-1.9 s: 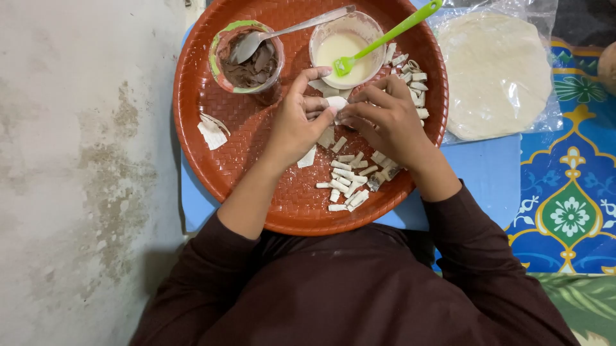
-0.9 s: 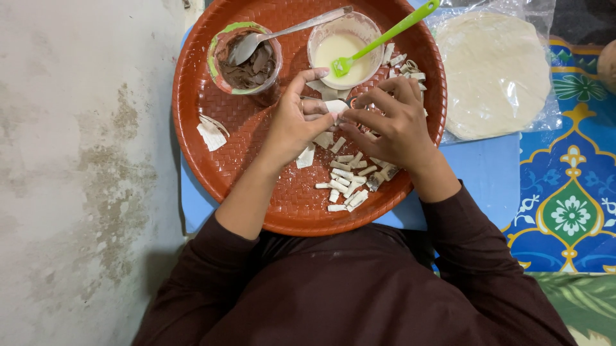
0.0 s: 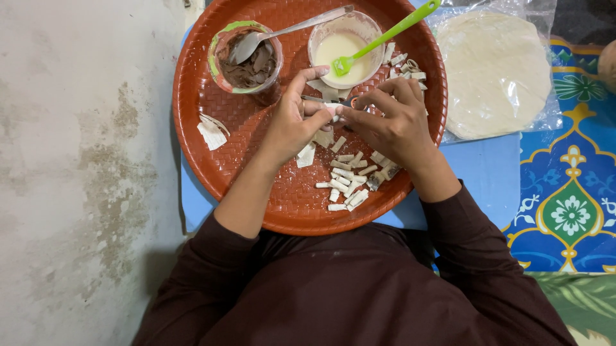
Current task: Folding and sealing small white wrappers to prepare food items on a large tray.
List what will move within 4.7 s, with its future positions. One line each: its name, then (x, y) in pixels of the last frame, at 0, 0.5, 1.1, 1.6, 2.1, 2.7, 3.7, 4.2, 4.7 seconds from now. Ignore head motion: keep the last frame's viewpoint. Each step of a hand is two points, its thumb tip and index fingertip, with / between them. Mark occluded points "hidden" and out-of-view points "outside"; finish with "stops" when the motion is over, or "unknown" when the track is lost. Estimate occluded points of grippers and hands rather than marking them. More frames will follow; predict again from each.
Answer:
small white wrapper piece: (333, 110) (336, 109) (341, 107) (347, 97) (348, 96) (336, 91) (329, 85) stops
green silicone brush: (387, 37) (387, 37) (387, 37) (387, 37) (387, 37) (389, 36) (403, 46) (407, 43) (403, 40)
left hand: (329, 112)/(323, 70) (340, 115)/(326, 65) (339, 116)/(323, 58) (343, 114)/(317, 57) (338, 107)/(316, 60) (326, 99)/(310, 71) (322, 88)/(307, 71) stops
right hand: (346, 109)/(348, 112) (348, 111)/(348, 111) (351, 118)/(367, 73) (353, 113)/(377, 66) (359, 107)/(365, 73) (391, 41)/(401, 17) (425, 24)/(419, 27) (432, 21)/(422, 21) (426, 20)/(420, 12)

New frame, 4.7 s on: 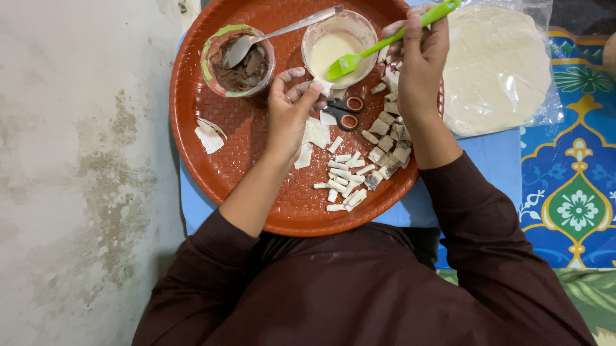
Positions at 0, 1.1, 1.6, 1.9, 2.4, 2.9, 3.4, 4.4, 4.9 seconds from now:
small white wrapper piece: (322, 87) (329, 83) (333, 82) (333, 83) (332, 82) (333, 82) (334, 83) (333, 89) (334, 88)
green silicone brush: (393, 38) (379, 40) stops
left hand: (316, 88)/(302, 72) (327, 95)/(308, 66) (331, 99)/(309, 65) stops
right hand: (415, 18)/(408, 10) (336, 98)/(338, 88) (340, 94)/(343, 85) (343, 91)/(345, 82) (341, 96)/(341, 86) (343, 93)/(345, 83) (342, 93)/(344, 82) (343, 92)/(344, 82) (338, 100)/(341, 86)

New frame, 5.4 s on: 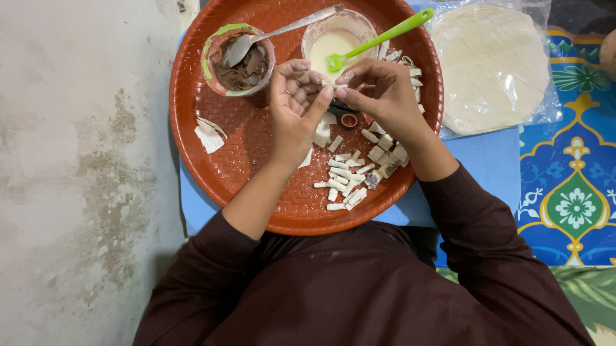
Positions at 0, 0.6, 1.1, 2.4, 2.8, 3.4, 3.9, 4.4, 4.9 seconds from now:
left hand: (329, 95)/(306, 65) (330, 95)/(304, 60) (327, 92)/(311, 71) (330, 94)/(310, 68) (326, 93)/(310, 69) (327, 92)/(310, 68) (328, 95)/(313, 70) (332, 96)/(316, 69) (334, 91)/(319, 71)
right hand: (340, 97)/(344, 85) (337, 96)/(335, 84) (336, 95)/(331, 77) (338, 93)/(339, 83) (336, 90)/(332, 78) (351, 92)/(335, 75) (368, 75)/(356, 59) (388, 86)/(366, 84) (343, 102)/(346, 87)

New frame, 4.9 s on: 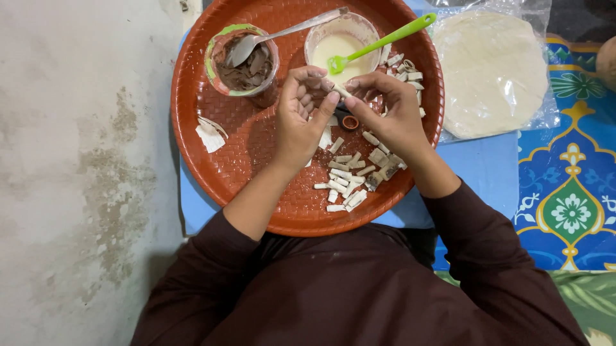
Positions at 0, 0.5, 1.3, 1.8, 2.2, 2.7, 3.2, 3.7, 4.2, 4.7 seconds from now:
small white wrapper piece: (342, 92) (343, 94) (350, 98) (346, 95) (342, 91) (338, 93) (319, 102) (334, 93) (340, 92) (340, 97)
left hand: (336, 93)/(321, 73) (340, 98)/(324, 75) (347, 106)/(347, 94) (347, 100)/(346, 92) (342, 97)/(343, 96) (332, 93)/(343, 91) (316, 98)/(324, 105) (334, 102)/(330, 88) (338, 103)/(332, 93) (344, 109)/(340, 93)
right hand: (344, 104)/(347, 89) (346, 102)/(348, 92) (351, 102)/(354, 91) (348, 102)/(351, 90) (360, 93)/(346, 82) (357, 101)/(357, 83) (359, 99)/(360, 82) (358, 100)/(361, 82) (357, 100)/(361, 81) (350, 110)/(369, 69)

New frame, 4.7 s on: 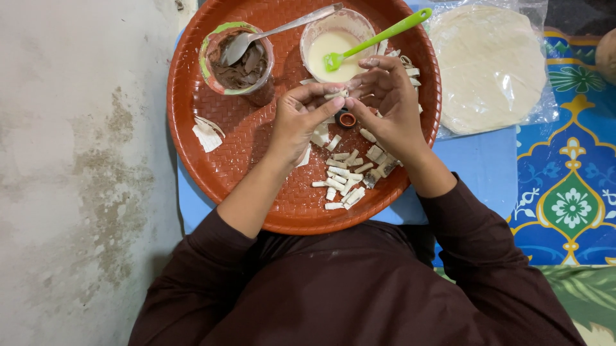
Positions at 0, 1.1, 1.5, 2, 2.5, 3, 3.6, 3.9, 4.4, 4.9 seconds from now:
small white wrapper piece: (337, 94) (339, 100) (340, 102) (343, 101) (346, 116) hidden hidden hidden hidden hidden
small white wrapper piece: (320, 135) (320, 135) (320, 135) (320, 135) (320, 135) (320, 135) (320, 133) (323, 111) (305, 157) (305, 157)
left hand: (341, 106)/(336, 90) (331, 102)/(326, 78) (331, 101)/(325, 81) (335, 104)/(327, 80) (317, 93)/(323, 84) (311, 116)/(303, 115) (319, 119)/(317, 112) (318, 103)/(316, 103) (318, 98)/(304, 120) (323, 109)/(312, 96)
right hand: (347, 107)/(366, 65) (341, 114)/(362, 65) (341, 117)/(358, 68) (342, 112)/(361, 66) (354, 125)/(358, 65) (339, 152)/(334, 114) (359, 96)/(369, 72) (347, 118)/(347, 96) (354, 122)/(350, 98) (348, 126)/(346, 102)

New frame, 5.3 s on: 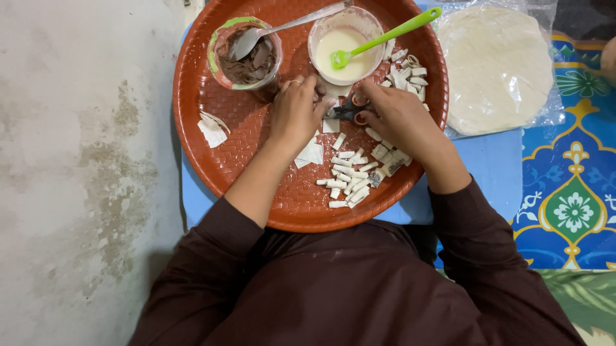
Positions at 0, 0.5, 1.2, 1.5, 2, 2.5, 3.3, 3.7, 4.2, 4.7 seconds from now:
black and orange scissors: (344, 112) (350, 111) (370, 97) (374, 90) (369, 94) (354, 93) (350, 100) (348, 104) (348, 104) hidden
small white wrapper piece: (330, 121) (329, 117) (322, 114) (323, 117) (343, 107) (353, 111) (359, 110) (339, 108) (337, 99) hidden
metal spoon: (287, 25) (287, 25) (287, 25) (287, 25) (287, 25) (287, 25) (287, 25) (287, 25) (287, 18) (274, 25)
left hand: (328, 103)/(319, 94) (328, 106)/(320, 93) (317, 108)/(315, 86) (322, 113)/(316, 103) (341, 112)/(338, 87) (343, 105)/(334, 88) (352, 128)/(347, 99) (345, 116)/(336, 107) (340, 110)/(338, 99) (332, 112)/(333, 101)
right hand: (363, 116)/(366, 101) (369, 113)/(371, 96) (398, 100)/(394, 83) (403, 93)/(400, 75) (387, 101)/(388, 80) (368, 111)/(362, 88) (351, 108)/(356, 51) (374, 44)/(404, 14) (321, 36)/outside (277, 27)/(278, 18)

